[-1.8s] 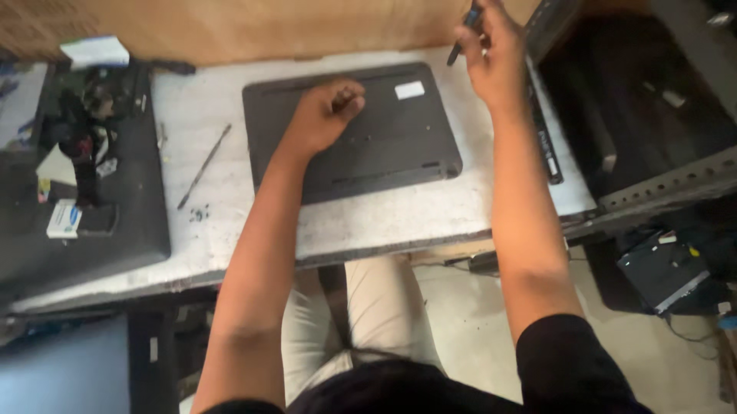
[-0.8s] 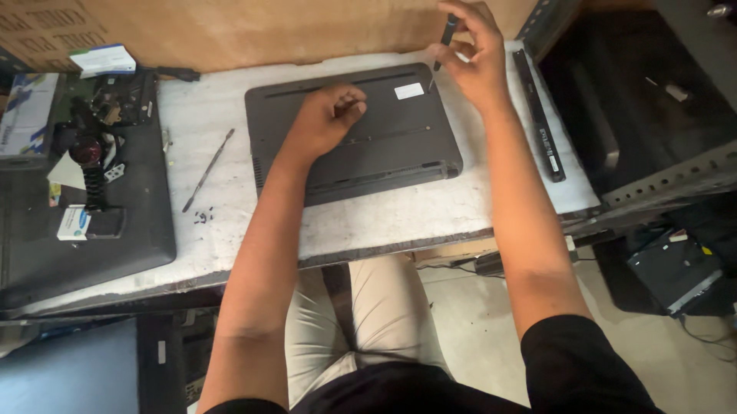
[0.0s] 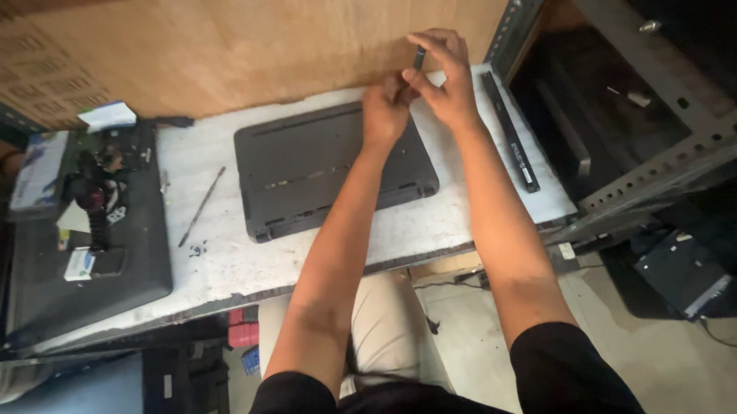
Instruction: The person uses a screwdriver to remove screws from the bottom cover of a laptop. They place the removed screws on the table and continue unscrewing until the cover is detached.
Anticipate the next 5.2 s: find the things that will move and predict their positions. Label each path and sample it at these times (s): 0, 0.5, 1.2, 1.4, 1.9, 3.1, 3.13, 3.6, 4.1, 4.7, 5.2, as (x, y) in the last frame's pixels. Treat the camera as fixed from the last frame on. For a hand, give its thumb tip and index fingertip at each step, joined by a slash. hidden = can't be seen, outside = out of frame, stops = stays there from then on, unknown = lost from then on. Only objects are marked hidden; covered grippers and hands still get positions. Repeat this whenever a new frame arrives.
black precision screwdriver: (413, 76) (406, 81) (410, 80) (410, 80) (408, 80) (410, 79) (412, 81) (408, 80) (404, 88) (418, 73) (433, 63)
left hand: (409, 89)/(410, 79) (412, 93)/(410, 80) (413, 94)/(409, 77) (408, 95)/(404, 74) (412, 96)/(407, 82) (412, 95)/(406, 86) (413, 94)/(403, 90) (412, 94)/(409, 82) (409, 99)/(403, 81) (389, 98)/(392, 70) (414, 116)/(407, 109)
right hand: (405, 72)/(409, 38) (402, 70)/(399, 44) (411, 69)/(406, 42) (407, 67)/(408, 37) (402, 70)/(405, 37) (406, 68)/(406, 38) (404, 68)/(406, 39) (401, 68)/(403, 41) (396, 73)/(399, 47) (417, 60)/(417, 29) (437, 45)/(448, 14)

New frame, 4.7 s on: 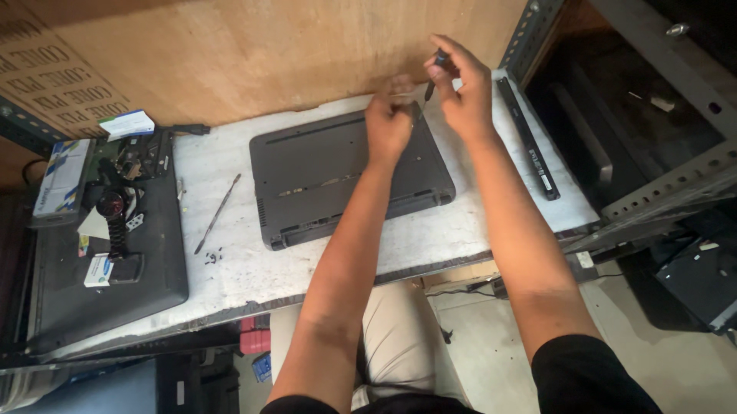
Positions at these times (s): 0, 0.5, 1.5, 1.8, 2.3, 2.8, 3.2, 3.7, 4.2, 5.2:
black precision screwdriver: (433, 80) (448, 70) (483, 97) hidden hidden hidden hidden hidden hidden hidden
left hand: (403, 106)/(406, 78) (428, 123)/(421, 116) (216, 251)/(215, 246) (230, 220)/(233, 209) (419, 155)/(426, 153) (419, 156)/(415, 157) (421, 155)/(416, 154) (421, 150)/(423, 145) (429, 152)/(425, 138) (417, 148)/(415, 146)
right hand: (432, 68)/(433, 38) (452, 52)/(463, 22) (485, 40)/(475, 47) (474, 53)/(462, 33) (471, 55)/(460, 42) (473, 59)/(465, 44) (482, 53)/(478, 33) (480, 52)/(474, 43) (474, 59)/(467, 47) (467, 60)/(465, 53)

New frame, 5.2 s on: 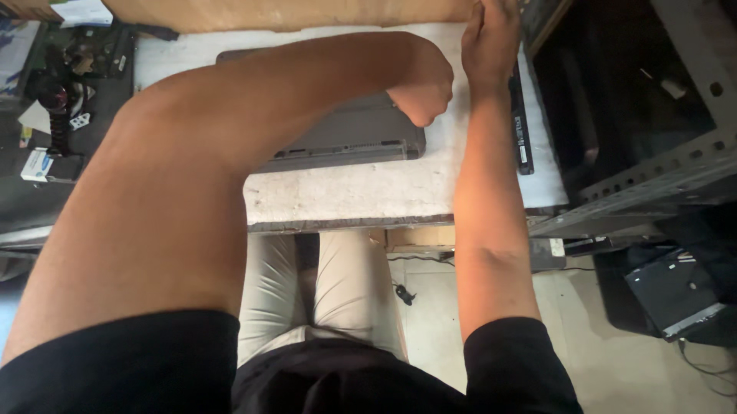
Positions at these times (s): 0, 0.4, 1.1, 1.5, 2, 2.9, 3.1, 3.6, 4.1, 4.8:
black precision screwdriver: hidden hidden (454, 73) (480, 70) (533, 35) (599, 22) (593, 37) (529, 24) (451, 8) (428, 23)
silver optical drive: hidden (429, 127) (440, 113) (465, 108) (491, 83) (564, 13) (561, 23) stops
left hand: (405, 97)/(403, 94) (446, 116)/(453, 111) (255, 49)/(253, 33) (278, 76)/(274, 50) (281, 81)/(274, 55) (286, 82)/(278, 54) stops
right hand: (479, 3)/outside (479, 11)/(479, 7) (432, 91)/(433, 75) (469, 85)/(460, 69) (538, 40)/(530, 24) (598, 22)/outside (596, 29)/(612, 2) (595, 20)/outside outside (432, 4)/outside

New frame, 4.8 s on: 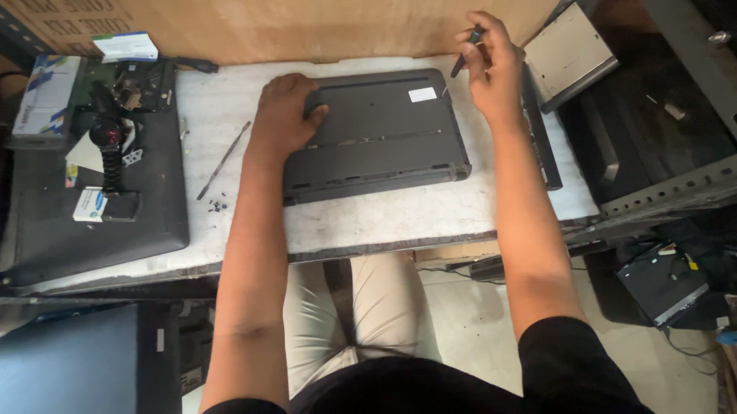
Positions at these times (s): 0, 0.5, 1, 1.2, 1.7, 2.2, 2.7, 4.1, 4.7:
black precision screwdriver: (462, 60) (462, 56) (481, 32) (465, 36) (460, 29) (458, 33) (445, 29) stops
left hand: (323, 111)/(316, 86) (326, 111)/(314, 83) (324, 112)/(311, 75) (324, 113)/(312, 76) (325, 113)/(312, 77) (377, 95)/(380, 65) (434, 42)/(439, 33) (440, 49)/(448, 33) (440, 52)/(444, 37)
right hand: (465, 43)/(473, 11) (467, 31)/(469, 9) (486, 18)/outside (469, 21)/outside (457, 8)/outside (461, 12)/outside (438, 26)/outside (450, 24)/outside (450, 23)/outside

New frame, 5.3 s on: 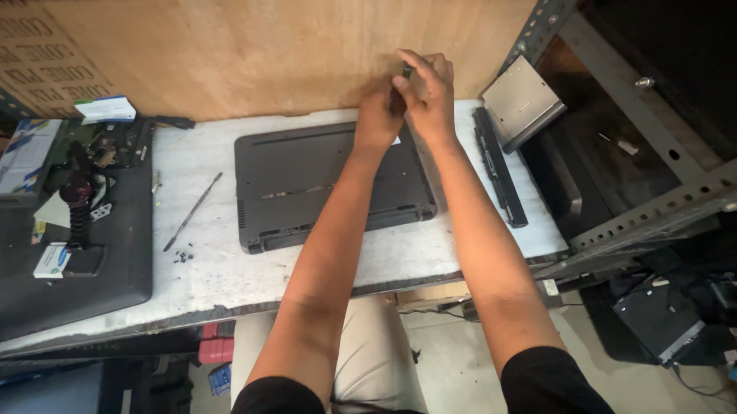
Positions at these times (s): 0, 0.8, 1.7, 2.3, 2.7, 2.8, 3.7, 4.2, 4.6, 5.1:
black precision screwdriver: (403, 87) (408, 86) (417, 80) (432, 74) (403, 88) (382, 90) (235, 98) (228, 97) stops
left hand: (401, 97)/(402, 90) (401, 102)/(403, 93) (373, 109)/(375, 97) (386, 107)/(386, 106) (208, 174)/(210, 168) (179, 223)/(187, 214) (195, 257)/(180, 233) (166, 225)/(158, 216) (230, 110)/(225, 79) (241, 118)/(241, 104)
right hand: (402, 79)/(402, 53) (409, 75)/(407, 51) (418, 73)/(431, 33) (432, 69)/(449, 39) (399, 81)/(397, 56) (380, 87)/(377, 64) (229, 92)/(219, 55) (218, 94)/(202, 61) (213, 90)/(199, 63) (219, 94)/(211, 77)

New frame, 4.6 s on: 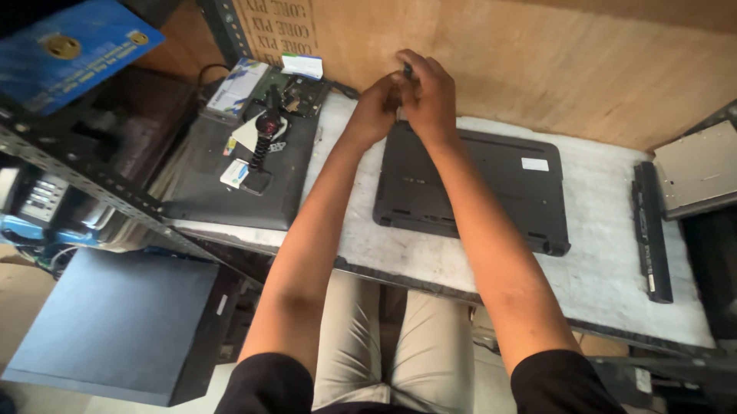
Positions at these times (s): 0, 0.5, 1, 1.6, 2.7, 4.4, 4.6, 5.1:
black precision screwdriver: (403, 90) (401, 89) (403, 94) (402, 94) (405, 89) (452, 89) (448, 93) (455, 99)
left hand: (399, 97)/(407, 70) (404, 107)/(409, 95) (404, 107)/(405, 97) (406, 106)/(401, 97) (403, 110)/(397, 94) (392, 150)/(381, 139) (355, 168)/(345, 160) (323, 207)/(319, 206)
right hand: (398, 77)/(399, 51) (402, 81)/(401, 65) (399, 81)/(401, 67) (401, 83)/(403, 65) (399, 88)/(409, 54) (461, 73)/(461, 69) (449, 85)/(457, 71) (454, 94)/(461, 61)

